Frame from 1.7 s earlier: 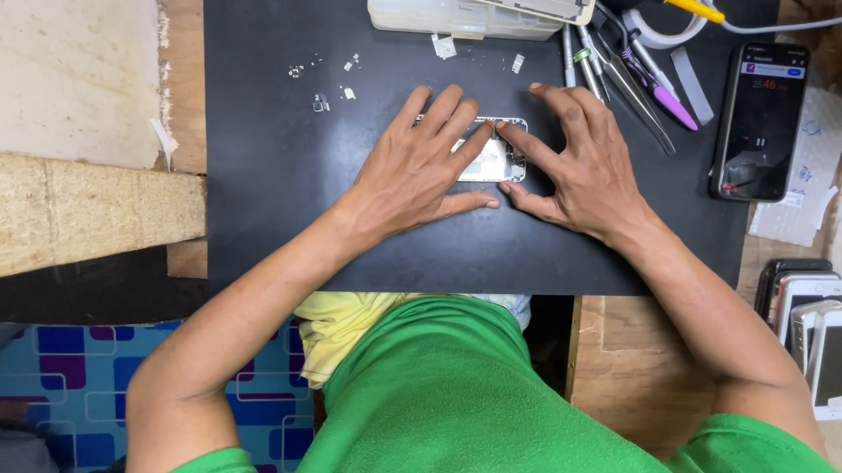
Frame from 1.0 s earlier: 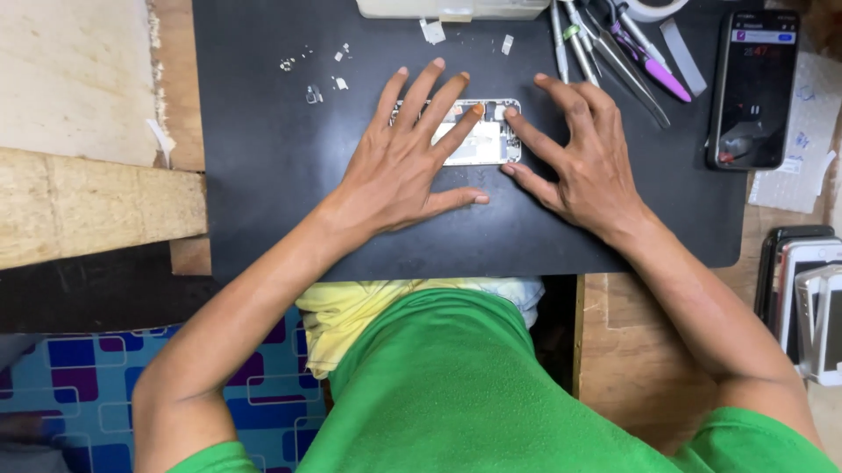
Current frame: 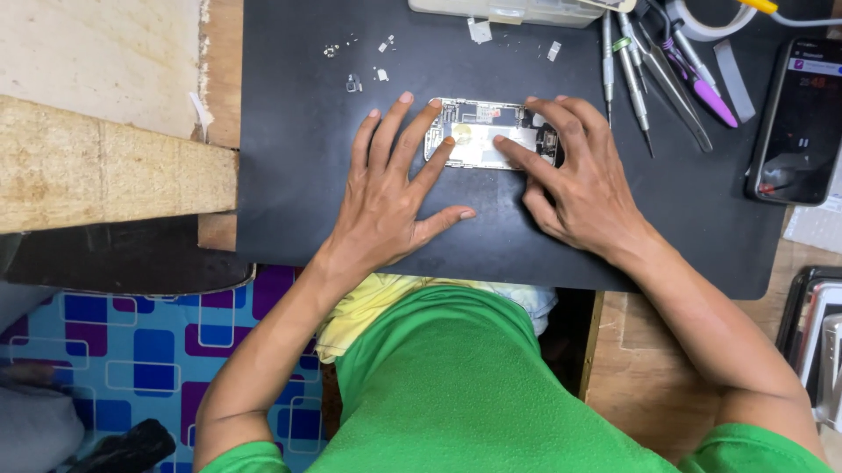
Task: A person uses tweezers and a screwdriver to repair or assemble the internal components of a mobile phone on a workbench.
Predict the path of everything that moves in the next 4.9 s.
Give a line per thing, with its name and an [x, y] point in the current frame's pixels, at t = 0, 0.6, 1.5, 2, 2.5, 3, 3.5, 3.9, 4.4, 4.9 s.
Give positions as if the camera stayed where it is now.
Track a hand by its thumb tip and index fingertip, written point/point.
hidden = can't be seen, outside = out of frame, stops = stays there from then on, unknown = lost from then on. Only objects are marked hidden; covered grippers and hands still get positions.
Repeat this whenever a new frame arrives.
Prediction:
left hand: [478, 212]/[455, 137] [479, 213]/[455, 136] [481, 220]/[471, 152] [479, 217]/[469, 153] [480, 218]/[467, 156] [480, 217]/[466, 157] [480, 216]/[471, 150] [480, 215]/[468, 154] stops
right hand: [535, 172]/[501, 140] [530, 170]/[508, 137] [492, 155]/[493, 146] [486, 155]/[486, 148] [488, 150]/[486, 147] [490, 154]/[495, 146] [484, 147]/[504, 151] [486, 151]/[501, 153] stops

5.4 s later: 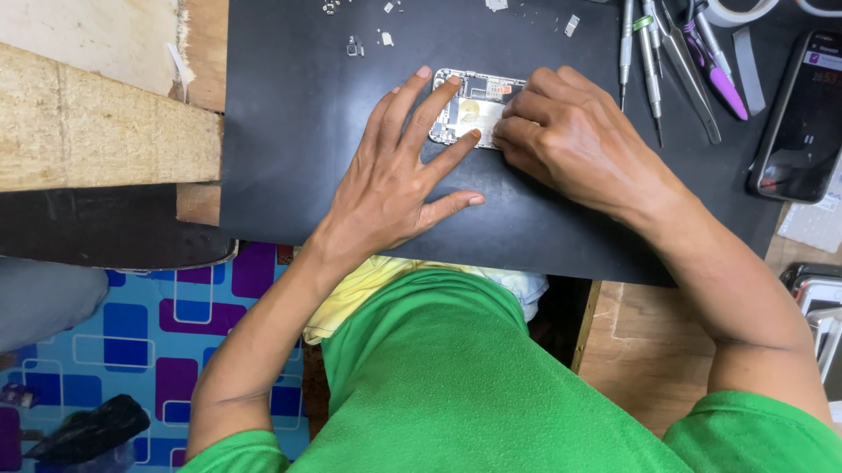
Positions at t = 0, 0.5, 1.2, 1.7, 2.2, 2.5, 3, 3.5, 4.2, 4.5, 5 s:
right hand: [497, 137]/[509, 129] [501, 143]/[500, 128] [499, 131]/[512, 131] [507, 138]/[515, 131] [500, 134]/[523, 138] [495, 130]/[508, 129] [504, 140]/[517, 132] [502, 137]/[513, 134] [503, 140]/[512, 127] [516, 137]/[528, 127] [515, 138]/[517, 133]

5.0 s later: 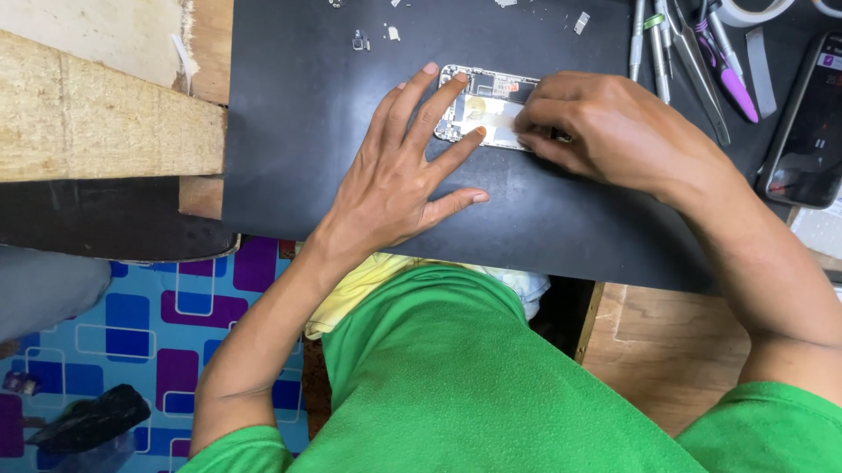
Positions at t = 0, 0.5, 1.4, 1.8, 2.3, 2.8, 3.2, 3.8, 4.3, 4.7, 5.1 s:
white adhesive backing strip: [507, 133] [507, 133] [507, 133] [507, 133] [507, 133] [507, 132] [508, 127] [640, 106] [742, 224] stops
left hand: [491, 195]/[479, 133] [491, 195]/[478, 133] [491, 195]/[477, 133] [491, 195]/[477, 135] [490, 194]/[477, 134] [491, 195]/[477, 135] [491, 195]/[478, 134] [490, 198]/[491, 125] [491, 196]/[505, 131] [491, 191]/[499, 128] [487, 184]/[478, 131]
right hand: [521, 137]/[524, 132] [517, 137]/[537, 134] [520, 137]/[538, 140] [525, 140]/[521, 133] [528, 140]/[542, 140] [529, 136]/[542, 131] [533, 130]/[539, 124] [668, 131]/[673, 125] [758, 246]/[743, 239] [771, 241]/[768, 232] [560, 136]/[564, 133]

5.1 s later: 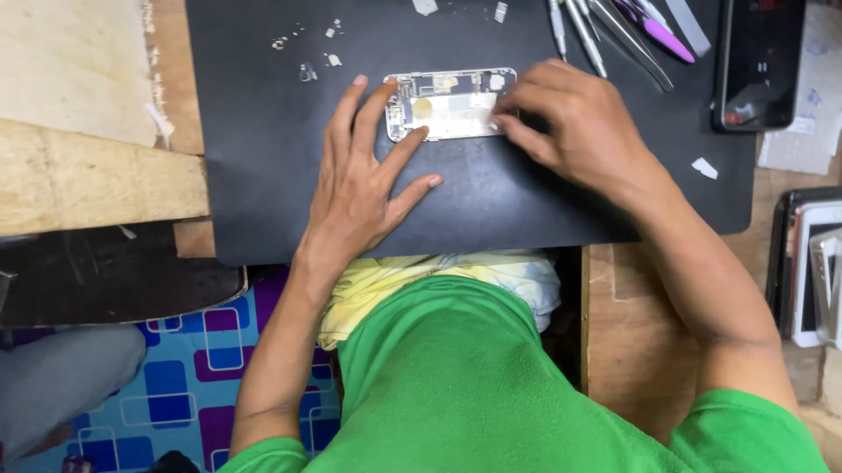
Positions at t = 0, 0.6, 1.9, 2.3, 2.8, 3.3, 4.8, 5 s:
white adhesive backing strip: [462, 104] hidden hidden hidden hidden hidden hidden [438, 103]
right hand: [499, 118]/[503, 114] [461, 103]/[480, 95] [460, 106]/[478, 97] [458, 105]/[469, 95] [455, 111]/[464, 106] stops

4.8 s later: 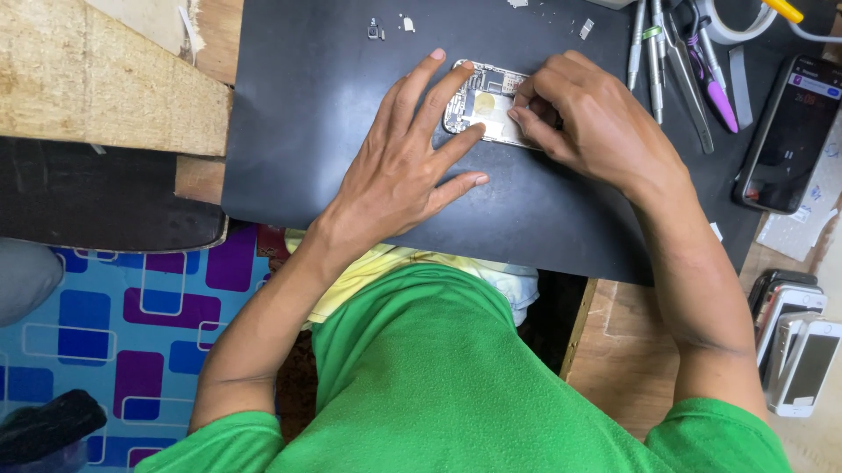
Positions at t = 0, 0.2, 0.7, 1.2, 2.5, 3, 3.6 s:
white adhesive backing strip: hidden [512, 106] [522, 107] [542, 105] [725, 226] [743, 226] [743, 226]
left hand: [491, 174]/[473, 132] [491, 175]/[474, 131] [490, 175]/[473, 131] [490, 175]/[476, 130] [491, 171]/[490, 119] [487, 161]/[479, 117] [463, 170]/[453, 125]
right hand: [518, 112]/[528, 109] [514, 112]/[530, 108] [533, 110]/[539, 106] [552, 111]/[565, 113] [707, 228]/[713, 222] [564, 168]/[572, 132] [529, 149]/[511, 117]

